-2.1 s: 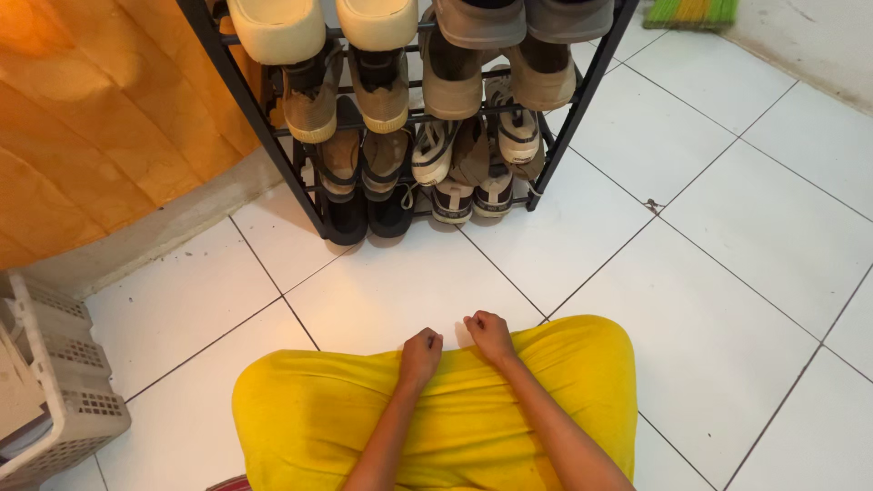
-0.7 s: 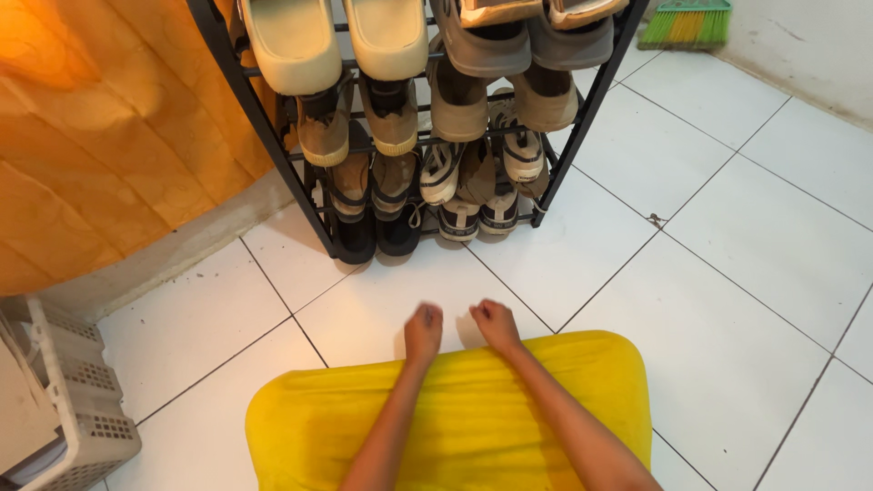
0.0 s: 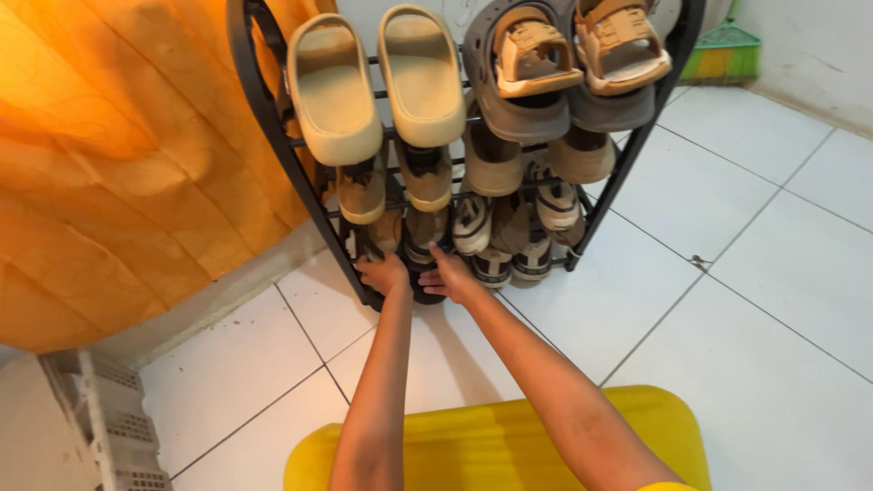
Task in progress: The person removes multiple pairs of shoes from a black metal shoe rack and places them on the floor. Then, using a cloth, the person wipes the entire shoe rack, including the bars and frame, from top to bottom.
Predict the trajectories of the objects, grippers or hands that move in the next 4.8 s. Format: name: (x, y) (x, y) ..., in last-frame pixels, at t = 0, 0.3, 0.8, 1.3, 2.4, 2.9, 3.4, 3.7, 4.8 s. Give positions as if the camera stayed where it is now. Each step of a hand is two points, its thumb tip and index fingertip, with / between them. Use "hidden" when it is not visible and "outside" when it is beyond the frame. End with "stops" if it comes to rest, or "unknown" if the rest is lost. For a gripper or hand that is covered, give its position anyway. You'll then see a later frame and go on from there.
black pointed flat with strap: (383, 235) (386, 237) (423, 322) (584, 301) (614, 296) stops
black pointed flat with strap: (424, 235) (427, 240) (469, 297) (637, 309) (652, 303) (658, 310) stops
white sneaker with navy stripes: (472, 222) (472, 222) (472, 222) (472, 222) (472, 222) (472, 222) (467, 235) (456, 242) (651, 296)
brown pointed flat: (510, 224) (510, 224) (510, 224) (510, 224) (510, 224) (510, 224) (502, 237) (493, 250) (712, 324)
left hand: (388, 251)/(361, 257) (387, 259)/(372, 258) (448, 390)/(414, 365) (569, 355)/(549, 329) (595, 330)/(569, 320) (445, 263)/(448, 270) (451, 229)/(462, 245) (440, 246)/(450, 253) (624, 323)/(625, 330)
right hand: (431, 245)/(433, 255) (432, 254)/(428, 258) (479, 359)/(469, 343) (629, 357)/(620, 340) (644, 335)/(652, 339) (562, 279)/(569, 269) (503, 241)/(505, 255) (494, 267)/(497, 267) (688, 356)/(692, 353)

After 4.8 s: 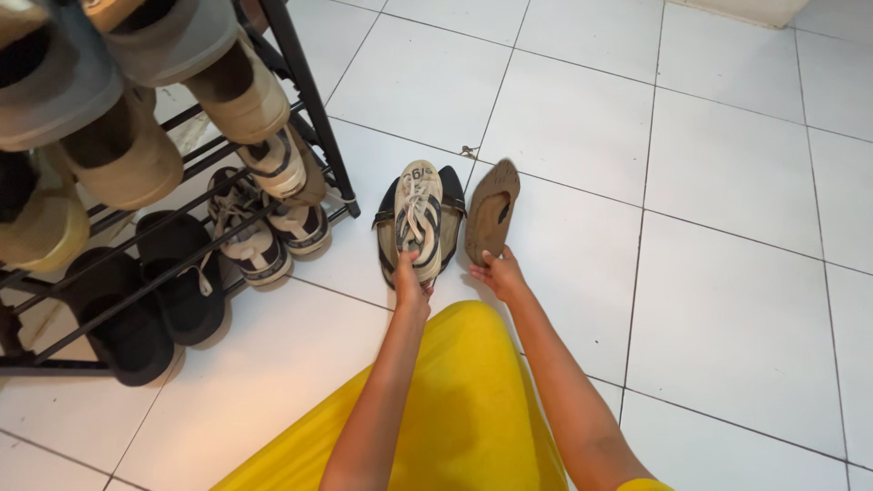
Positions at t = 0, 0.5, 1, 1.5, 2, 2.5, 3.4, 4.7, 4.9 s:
black pointed flat with strap: (387, 232) (387, 232) (387, 232) (387, 232) (387, 232) (387, 232) (387, 232) (387, 232) (406, 225)
white sneaker with navy stripes: (419, 218) (440, 199) (568, 222) (571, 241) (571, 241) (571, 241) (571, 241) (571, 241) (546, 199)
white sneaker with navy stripes: (274, 161) (274, 161) (274, 161) (274, 161) (279, 155) (279, 192) (584, 227) stops
brown pointed flat: (311, 180) (311, 180) (311, 180) (311, 180) (277, 166) (245, 153) (537, 226) (502, 201) (506, 192)
left hand: (414, 251)/(421, 255) (443, 239)/(439, 241) (505, 275)/(497, 242) (392, 226)/(376, 221) (272, 161)/(296, 171) (278, 213)/(289, 209) (529, 247)/(524, 235) (456, 255)/(430, 234) (431, 285)/(413, 273)
right hand: (483, 250)/(489, 243) (492, 221)/(495, 228) (559, 242)/(569, 240) (531, 217)/(545, 216) (280, 140)/(316, 144) (312, 202)/(319, 206) (604, 268)/(582, 265) (489, 259)/(513, 223) (493, 253)/(510, 220)

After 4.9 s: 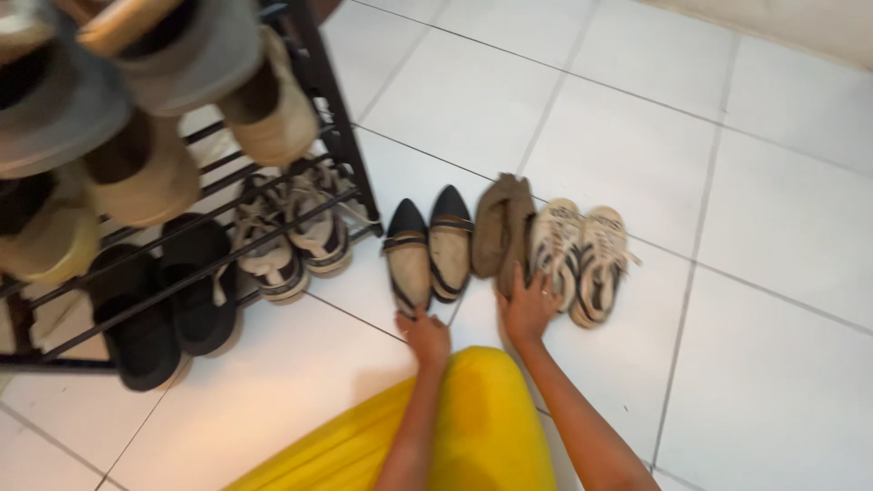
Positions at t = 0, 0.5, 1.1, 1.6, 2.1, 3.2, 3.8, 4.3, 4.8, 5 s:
black pointed flat with strap: (408, 255) (416, 214) (403, 194) stops
white sneaker with navy stripes: (555, 250) (566, 222) (556, 233) stops
brown pointed flat: (517, 232) (528, 204) (521, 206) stops
beige slide sandal: outside outside outside outside outside (434, 250) (405, 260) stops
beige slide sandal: outside outside outside outside outside (490, 253) (474, 250) stops
grey clog: (48, 109) (48, 109) (48, 109) (48, 109) (48, 109) (48, 109) (48, 109) (48, 109) outside outside
grey clog: (188, 55) (188, 55) (188, 55) (188, 55) (188, 55) (188, 55) (188, 55) (188, 55) (126, 24) (93, 20)
small tan child's sandal: (130, 16) (130, 16) (130, 16) (130, 16) (130, 16) (130, 16) (130, 16) (130, 16) outside (71, 7)
left hand: (427, 318)/(410, 304) (432, 265)/(411, 240) (114, 318)/(142, 299) outside outside (437, 300)/(429, 290) (429, 300)/(401, 282) (53, 230)/(93, 201) (1, 125)/(48, 123) outside/(15, 131)
right hand: (495, 295)/(516, 263) (518, 261)/(541, 230) (210, 316)/(217, 257) outside outside (489, 293)/(484, 293) (503, 298)/(514, 293) (317, 179)/(314, 165) (195, 76)/(218, 84) (189, 80)/(203, 87)

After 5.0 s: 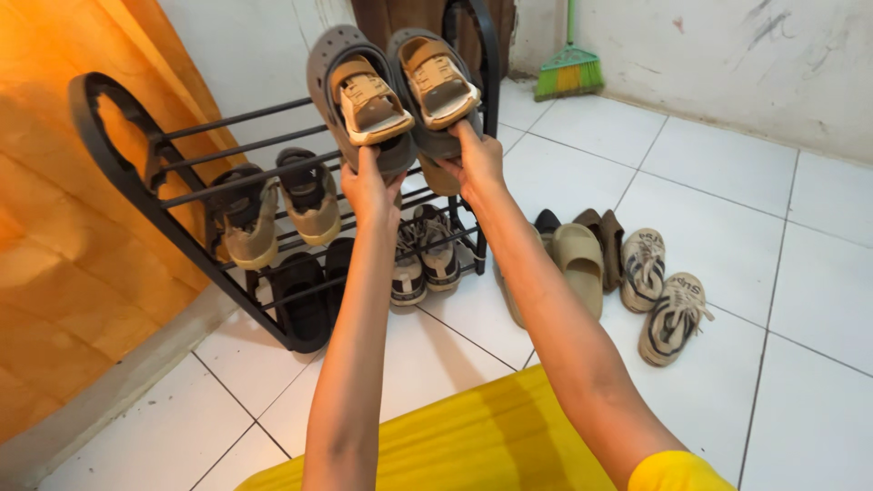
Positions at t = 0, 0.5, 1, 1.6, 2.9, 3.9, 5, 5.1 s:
grey clog: (359, 100) (400, 180) (579, 248) (600, 270) (629, 267) stops
grey clog: (432, 93) (496, 166) (643, 243) (666, 262) (683, 272) stops
small tan child's sandal: (368, 102) (449, 233) (597, 278) (616, 315) (634, 322) stops
small tan child's sandal: (441, 85) (533, 194) (647, 270) (664, 291) (710, 367) stops
khaki shoe with yellowish sole: (248, 229) (248, 229) (248, 229) (248, 229) (248, 229) (270, 223) (543, 285) (542, 289)
khaki shoe with yellowish sole: (311, 207) (311, 207) (311, 207) (311, 207) (311, 207) (324, 206) (586, 281) (585, 284)
small black child's sandal: (239, 195) (239, 195) (239, 195) (239, 195) (239, 195) (255, 195) (539, 266) (542, 268)
small black child's sandal: (301, 179) (301, 179) (301, 179) (301, 179) (301, 179) (314, 178) (586, 260) (580, 263)
left hand: (370, 145)/(365, 145) (450, 286)/(422, 269) (577, 312)/(558, 294) (594, 329)/(570, 327) (459, 291)/(458, 287) (267, 223)/(269, 242) (551, 332)/(527, 313) (554, 329)/(537, 314)
right hand: (459, 120)/(452, 128) (579, 235)/(553, 224) (656, 300)/(652, 294) (675, 322)/(675, 320) (541, 303)/(540, 296) (333, 206)/(354, 215) (601, 325)/(609, 317) (598, 323)/(608, 312)

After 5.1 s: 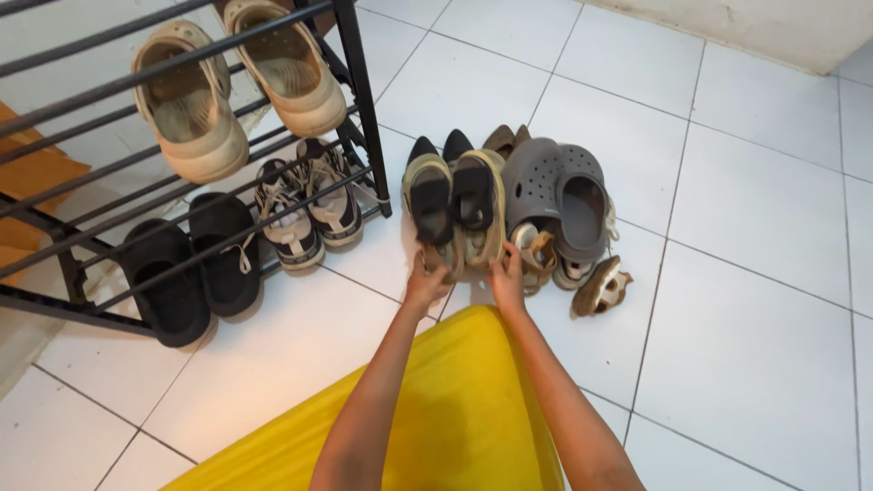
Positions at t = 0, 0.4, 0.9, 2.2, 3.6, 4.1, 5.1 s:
khaki shoe with yellowish sole: (434, 229) (411, 237) (401, 221) stops
small black child's sandal: (431, 207) (377, 238) stops
small black child's sandal: (472, 195) (456, 196) stops
beige clog: (190, 104) (190, 104) (190, 104) (233, 146) (576, 259) (567, 259) (567, 259)
beige clog: (285, 67) (285, 67) (285, 67) (334, 132) (648, 261) (671, 279) (671, 279)
left hand: (450, 270)/(433, 254) (426, 272)/(381, 274) (361, 246)/(339, 244) (276, 202)/(286, 203) (530, 277)/(514, 263) (288, 252)/(279, 255) (285, 216)/(285, 238)
right hand: (492, 258)/(502, 244) (484, 254)/(501, 234) (392, 221)/(406, 195) (392, 178)/(392, 178) (628, 250)/(653, 254) (378, 222)/(390, 205) (335, 194)/(356, 197)

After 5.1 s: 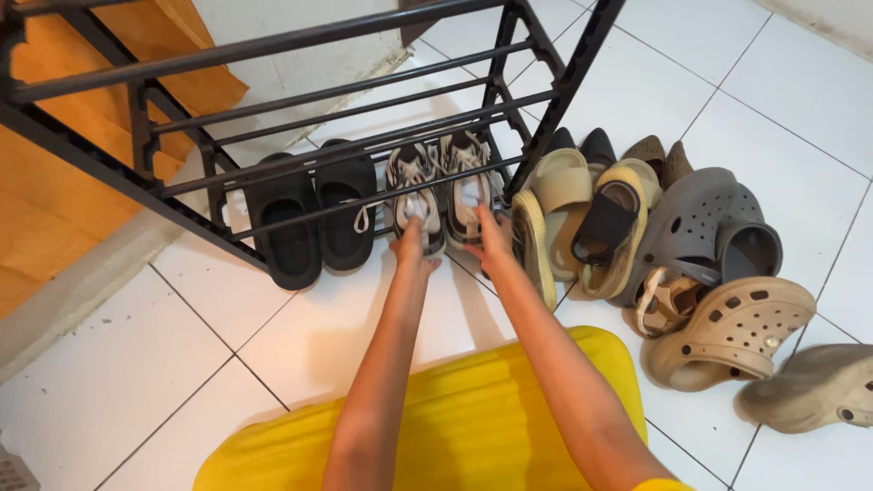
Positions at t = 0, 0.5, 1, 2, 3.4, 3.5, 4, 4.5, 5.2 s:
dark and white running sneaker: (415, 200) (450, 285) (639, 279) (740, 255) stops
dark and white running sneaker: (467, 188) (524, 280) (811, 293) (843, 407) stops
black slide sandal: (285, 221) (285, 221) (285, 221) (285, 221) (398, 313) (441, 323) (841, 326) (840, 322) (817, 325)
black slide sandal: (346, 205) (346, 205) (346, 205) (346, 205) (460, 288) (509, 299) outside outside outside
left hand: (419, 215)/(407, 233) (467, 354)/(443, 342) (631, 376)/(609, 339) (596, 280)/(548, 257) (427, 375)/(403, 357) (471, 399)/(445, 372) (824, 401)/(782, 352) (788, 356)/(750, 324) (271, 254)/(214, 267)
right hand: (478, 208)/(492, 213) (560, 330)/(551, 322) (833, 400)/(817, 383) (685, 313)/(720, 302) (501, 337)/(502, 339) (556, 363)/(556, 361) outside outside (487, 271)/(506, 239)

